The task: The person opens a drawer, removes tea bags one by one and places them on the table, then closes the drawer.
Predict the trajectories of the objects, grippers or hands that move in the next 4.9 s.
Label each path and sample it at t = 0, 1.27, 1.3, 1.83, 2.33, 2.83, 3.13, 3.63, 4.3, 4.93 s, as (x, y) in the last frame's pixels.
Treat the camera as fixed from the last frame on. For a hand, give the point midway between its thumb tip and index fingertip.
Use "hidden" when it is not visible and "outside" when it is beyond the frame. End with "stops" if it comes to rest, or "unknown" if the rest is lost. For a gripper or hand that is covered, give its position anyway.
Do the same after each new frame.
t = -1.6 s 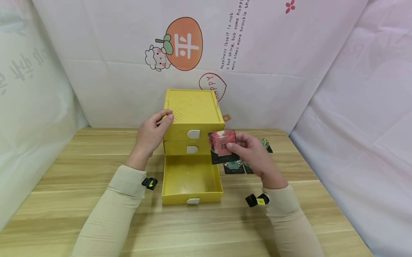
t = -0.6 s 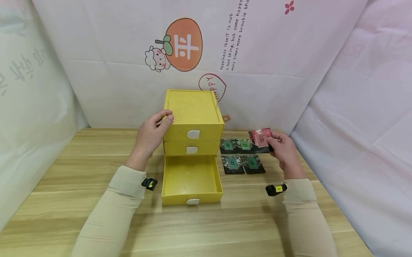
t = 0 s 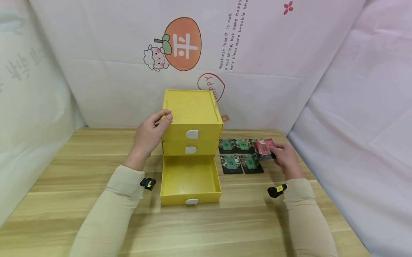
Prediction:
red and black tea bag: (265, 149) (268, 161) stops
right hand: (276, 145) (279, 164) (279, 164) (280, 165) (280, 165) (283, 163) (281, 150) (272, 135) (247, 137) (212, 160)

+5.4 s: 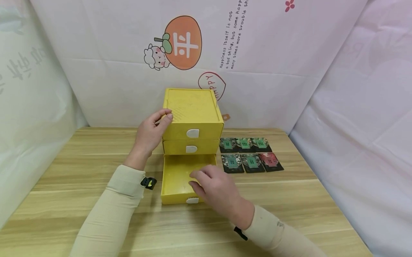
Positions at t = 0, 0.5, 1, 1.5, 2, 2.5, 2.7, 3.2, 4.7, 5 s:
yellow plastic drawer with white handle: (190, 181) (190, 181) (190, 181) (190, 181) (191, 181) (191, 178) (191, 175) (190, 171) (189, 162) (189, 160)
right hand: (194, 181) (190, 191) (191, 192) (197, 196) (197, 199) (205, 196) (205, 192) (203, 183) (197, 165) (196, 164)

